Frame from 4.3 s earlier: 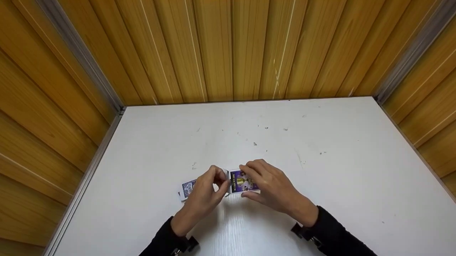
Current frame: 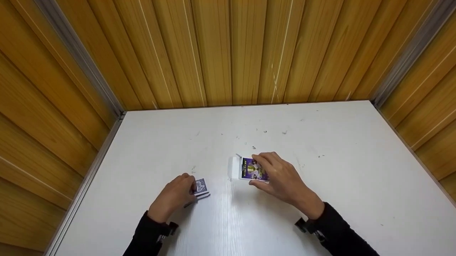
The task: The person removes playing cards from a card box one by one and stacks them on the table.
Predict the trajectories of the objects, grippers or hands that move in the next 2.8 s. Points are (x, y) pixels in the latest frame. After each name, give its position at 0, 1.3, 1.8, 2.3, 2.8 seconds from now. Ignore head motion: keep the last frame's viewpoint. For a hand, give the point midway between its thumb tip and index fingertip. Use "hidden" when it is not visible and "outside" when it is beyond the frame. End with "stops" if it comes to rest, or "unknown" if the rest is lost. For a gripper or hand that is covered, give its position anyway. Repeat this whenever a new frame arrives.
left hand: (198, 199) (196, 190) (196, 192) (201, 178) (225, 182)

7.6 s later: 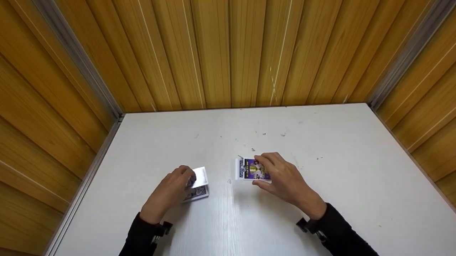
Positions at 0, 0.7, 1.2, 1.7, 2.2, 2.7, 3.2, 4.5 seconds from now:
blue-backed playing card: (198, 177) (200, 184) (200, 185) stops
left hand: (196, 187) (196, 195) (196, 196) (197, 196) (197, 197) (197, 198) (198, 200) (199, 197)

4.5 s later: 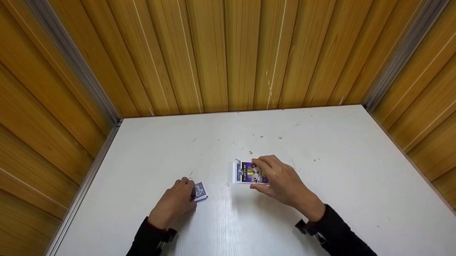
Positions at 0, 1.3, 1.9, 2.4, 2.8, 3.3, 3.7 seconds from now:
purple card box: (254, 173) (244, 185) (241, 188) (243, 185) stops
blue-backed playing card: (199, 191) (185, 194) (185, 194) (185, 194) (185, 194) (185, 194) hidden
blue-backed playing card: (239, 172) (229, 185) (226, 189) (224, 187) stops
left hand: (197, 200) (230, 189) (230, 191) (227, 187) (225, 187) (230, 196) (225, 194)
right hand: (255, 177) (247, 189) (243, 192) (245, 189) stops

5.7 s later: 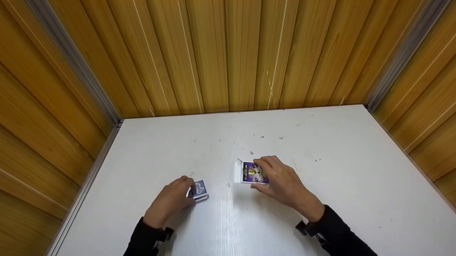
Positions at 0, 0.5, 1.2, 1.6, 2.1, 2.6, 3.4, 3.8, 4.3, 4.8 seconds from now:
purple card box: (255, 173) (253, 175) (254, 175) (253, 175) (254, 175) (250, 180) (240, 190) (239, 190) (241, 187) (243, 186)
blue-backed playing card: (199, 188) (200, 189) (199, 192) (199, 193) (187, 194) stops
left hand: (198, 200) (198, 202) (196, 201) (197, 202) (196, 202) (221, 188) (229, 192) stops
right hand: (256, 177) (255, 178) (255, 179) (255, 179) (255, 179) (252, 184) (242, 194) (242, 195) (243, 192) (245, 190)

